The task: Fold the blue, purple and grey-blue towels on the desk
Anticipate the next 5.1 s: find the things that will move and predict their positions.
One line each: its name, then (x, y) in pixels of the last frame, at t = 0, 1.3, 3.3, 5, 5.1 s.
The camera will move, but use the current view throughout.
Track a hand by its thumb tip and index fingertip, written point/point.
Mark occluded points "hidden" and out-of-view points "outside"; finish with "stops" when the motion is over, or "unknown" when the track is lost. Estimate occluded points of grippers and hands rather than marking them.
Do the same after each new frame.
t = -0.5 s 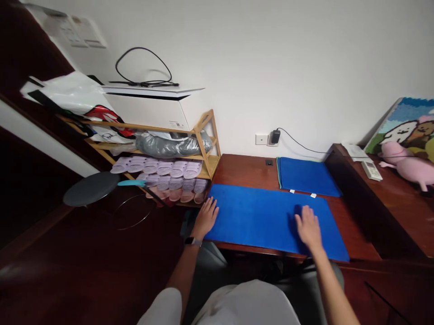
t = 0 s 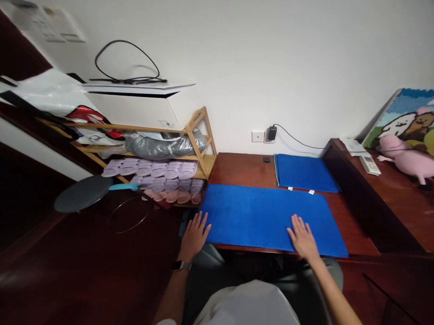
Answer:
blue towel: (269, 218) (261, 214) (227, 223) (252, 237) (251, 231)
left hand: (210, 225)/(207, 213) (335, 256)/(334, 259) (187, 242)/(190, 243) (195, 201)/(193, 200) (198, 196)/(196, 194)
right hand: (288, 229)/(292, 217) (321, 193)/(320, 195) (208, 190)/(206, 192) unknown

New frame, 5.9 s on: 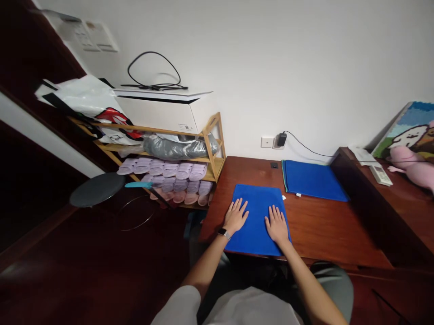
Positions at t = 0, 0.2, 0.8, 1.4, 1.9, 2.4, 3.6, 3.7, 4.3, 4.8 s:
left hand: (247, 213)/(247, 202) (251, 213)/(252, 203) (255, 217)/(254, 207) (253, 220)/(252, 208) (241, 228)/(238, 213) (243, 229)/(241, 215) (257, 203)/(253, 193) (248, 201)/(244, 191) (250, 193)/(248, 185) (254, 199)/(256, 191)
right hand: (266, 219)/(269, 209) (266, 217)/(268, 206) (266, 217)/(270, 207) (264, 219)/(267, 208) (274, 231)/(280, 220) (277, 232)/(282, 221) (267, 204)/(271, 196) (271, 205)/(275, 197) (265, 195)/(269, 188) (258, 199)/(259, 191)

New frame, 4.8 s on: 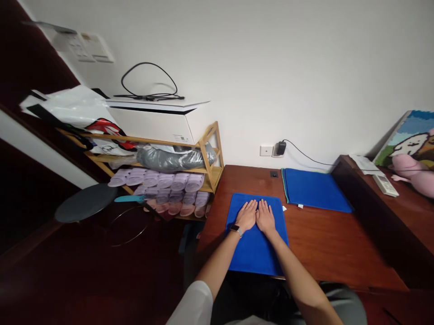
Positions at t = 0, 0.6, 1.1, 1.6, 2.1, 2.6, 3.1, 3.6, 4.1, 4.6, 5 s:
blue towel: (257, 232) (257, 232) (257, 232) (257, 232) (257, 232) (258, 236) (262, 242) (258, 241) (262, 241) stops
left hand: (255, 211)/(256, 202) (251, 223)/(253, 212) (237, 225)/(234, 214) (238, 234)/(237, 220) (254, 250)/(254, 234) (243, 256)/(239, 240) (258, 239)/(260, 228) (246, 247)/(240, 236) (269, 246)/(264, 229) (244, 239)/(242, 224) (268, 236)/(262, 221)
right hand: (258, 211)/(260, 202) (258, 228)/(260, 216) (273, 226)/(277, 216) (274, 240)/(278, 227) (272, 245)/(276, 231) (283, 233)/(282, 220) (270, 243)/(278, 231) (280, 225)/(282, 213) (278, 245)/(283, 232) stops

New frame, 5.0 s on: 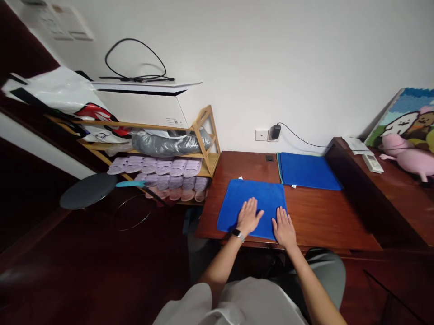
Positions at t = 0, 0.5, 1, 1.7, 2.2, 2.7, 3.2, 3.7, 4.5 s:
blue towel: (253, 208) (253, 208) (253, 208) (253, 208) (253, 208) (253, 208) (256, 228) (281, 235) (336, 163)
left hand: (262, 211)/(257, 200) (247, 205)/(244, 193) (235, 195)/(228, 186) (234, 186)/(229, 178) (252, 189)/(250, 181) (235, 191)/(232, 183) (235, 196)/(233, 195) (248, 195)/(245, 192) (293, 149)/(286, 147)
right hand: (273, 219)/(277, 209) (274, 213)/(277, 204) (270, 203)/(274, 194) (270, 203)/(275, 195) (269, 193)/(272, 185) (277, 197)/(280, 190) (285, 200)/(280, 194) (312, 210)/(308, 203) (356, 155)/(359, 157)

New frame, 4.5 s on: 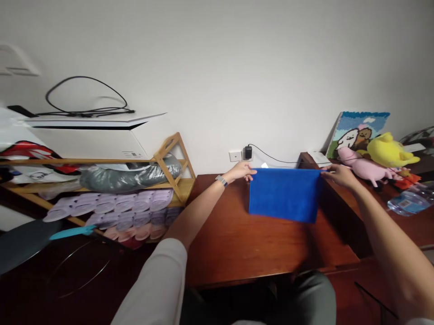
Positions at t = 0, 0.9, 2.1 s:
blue towel: (284, 194) (284, 183) (273, 213)
stack of folded blue and green towels: (284, 188) (284, 188) (271, 215)
left hand: (261, 173)/(255, 171) (263, 198)/(265, 199) (267, 252)/(272, 249)
right hand: (317, 172)/(322, 173) (312, 199)/(310, 197) (274, 231)/(272, 230)

